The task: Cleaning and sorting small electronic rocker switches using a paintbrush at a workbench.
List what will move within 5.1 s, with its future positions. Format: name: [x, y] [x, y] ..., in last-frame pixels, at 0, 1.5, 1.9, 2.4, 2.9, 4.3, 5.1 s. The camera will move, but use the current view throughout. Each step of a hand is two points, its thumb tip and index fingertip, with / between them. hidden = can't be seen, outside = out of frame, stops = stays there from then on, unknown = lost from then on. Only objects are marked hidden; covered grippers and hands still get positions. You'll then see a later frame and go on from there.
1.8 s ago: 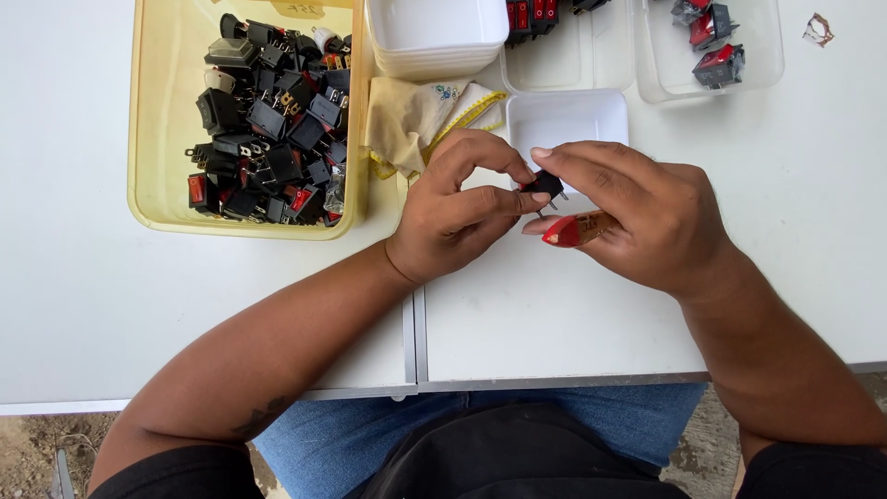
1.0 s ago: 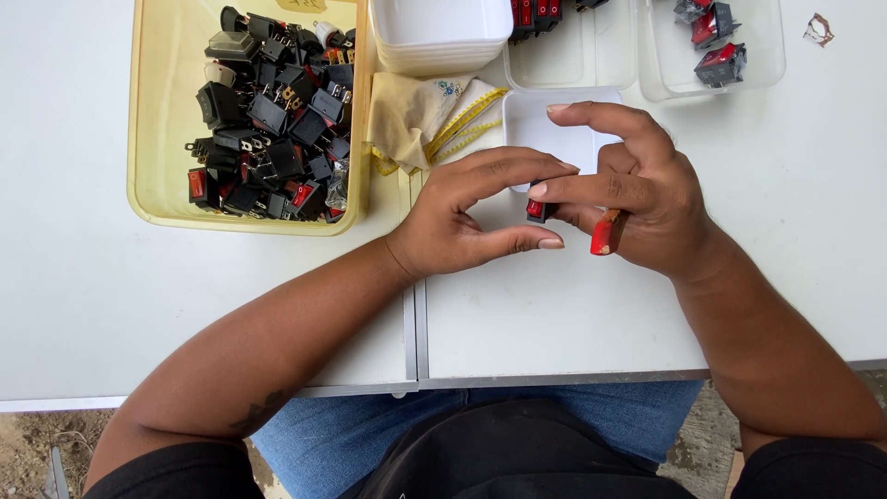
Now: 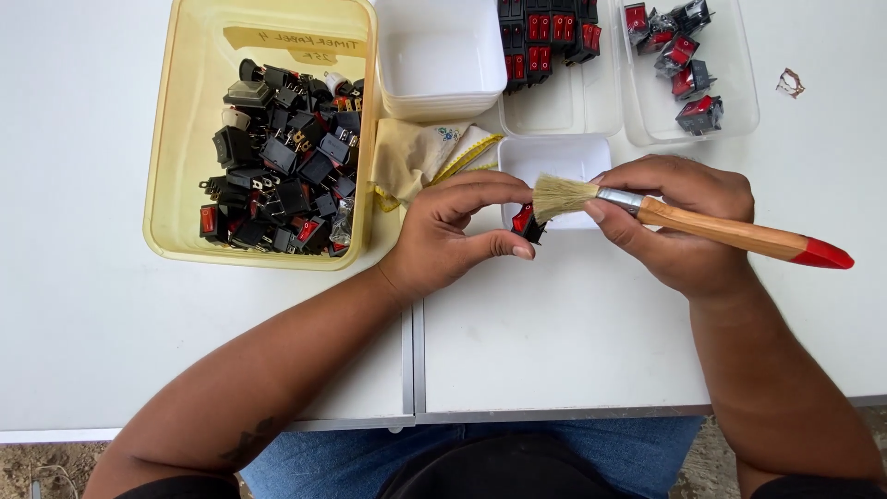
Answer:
wooden paintbrush with red tip: [686, 222] [687, 193] [670, 213] [674, 203] [686, 205] [665, 199] [673, 216]
black and red rocker switch: [528, 222] [524, 215] [523, 208] [522, 204] [526, 215] [518, 203] [523, 212]
right hand: [592, 202]/[605, 179] [599, 208]/[600, 188] [581, 213]/[582, 191] [582, 217]/[583, 193] [590, 217]/[593, 196] [578, 183]/[588, 166] [587, 205]/[592, 185]

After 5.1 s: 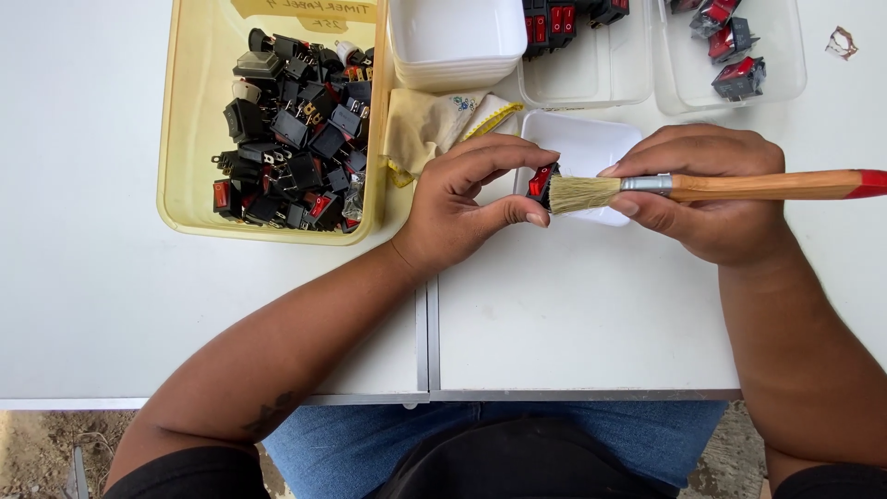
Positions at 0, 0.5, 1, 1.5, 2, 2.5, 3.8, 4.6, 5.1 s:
wooden paintbrush with red tip: [710, 187] [719, 161] [699, 169] [699, 190] [736, 155] [704, 183] [706, 180] [750, 171] [719, 202]
black and red rocker switch: [543, 184] [545, 178] [542, 183] [540, 190] [546, 186] [531, 162] [551, 188] [549, 176] [540, 173]
left hand: [549, 213]/[547, 158] [548, 206]/[546, 154] [548, 208]/[548, 157] [553, 214]/[547, 162] [556, 216]/[547, 160] [536, 197]/[517, 139] [555, 214]/[557, 160] [558, 208]/[552, 155] [556, 192]/[542, 145]
right hand: [613, 176]/[619, 154] [626, 151]/[635, 131] [605, 164]/[617, 145] [605, 176]/[618, 156] [644, 123]/[658, 108] [614, 152]/[630, 134] [614, 170]/[629, 147] [663, 172]/[662, 144] [622, 196]/[637, 162]

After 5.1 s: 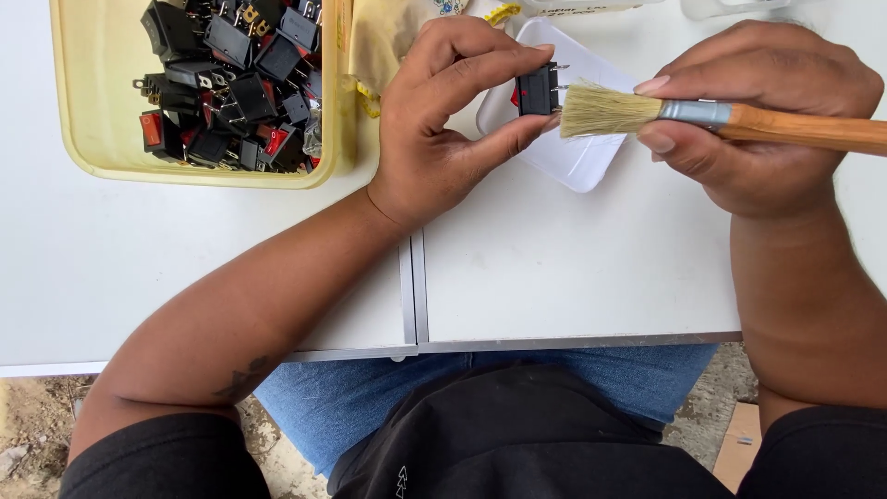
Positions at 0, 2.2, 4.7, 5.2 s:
wooden paintbrush with red tip: [755, 122] [763, 109] [720, 129] [635, 165]
black and red rocker switch: [536, 90] [531, 72] [542, 90] [544, 95]
left hand: [556, 115]/[541, 50] [529, 104]/[523, 44] [543, 125]/[542, 61] [540, 120]/[548, 69]
right hand: [636, 118]/[656, 74] [657, 126]/[668, 83] [619, 153]/[624, 114] [555, 127]/[576, 102]

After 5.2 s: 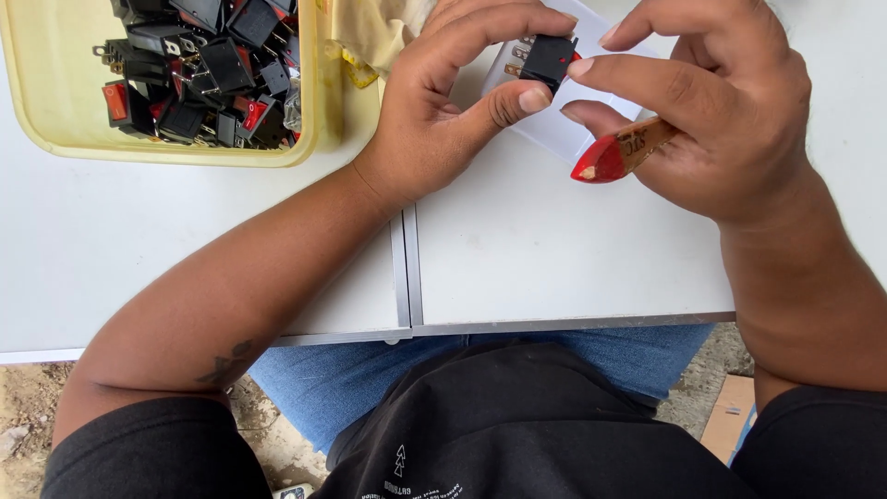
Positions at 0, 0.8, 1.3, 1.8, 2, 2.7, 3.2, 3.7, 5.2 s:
wooden paintbrush with red tip: [647, 139] [692, 66] [648, 138] [732, 85] [715, 138] [664, 161] outside outside outside
black and red rocker switch: [550, 61] [561, 27] stops
small white plastic tray: [571, 86] [571, 86] [568, 53] [595, 36] stops
left hand: [546, 89]/[557, 29] [553, 75]/outside [499, 75]/[544, 26] [510, 68]/[550, 40] [493, 77]/[539, 70] [549, 201]/[564, 218] outside [202, 32]/outside [621, 82]/[549, 130]
right hand: [562, 97]/[586, 68] [601, 46]/[627, 3] [620, 130]/[622, 114] [667, 114]/[668, 59] [692, 180]/[647, 131] [661, 192]/[642, 170] outside outside outside

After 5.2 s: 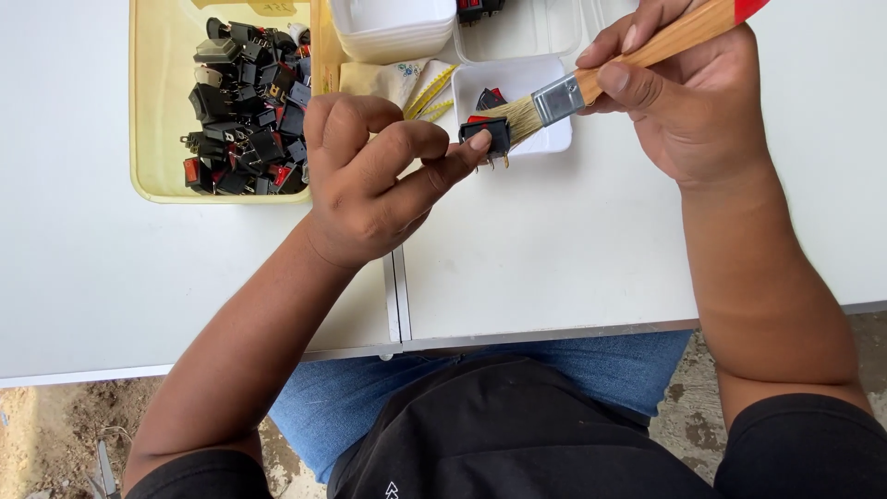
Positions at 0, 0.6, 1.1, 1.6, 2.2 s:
wooden paintbrush with red tip: [624, 65] [631, 51] [644, 55] [656, 59] [552, 222]
black and red rocker switch: [486, 136] [479, 130] [482, 105] stops
left hand: [488, 129]/[444, 157] [464, 128]/[465, 131] [480, 112]/[472, 92] [466, 74]/[481, 60] [460, 86]/[466, 76]
right hand: [606, 74]/[631, 48] [610, 44]/[629, 40] unknown

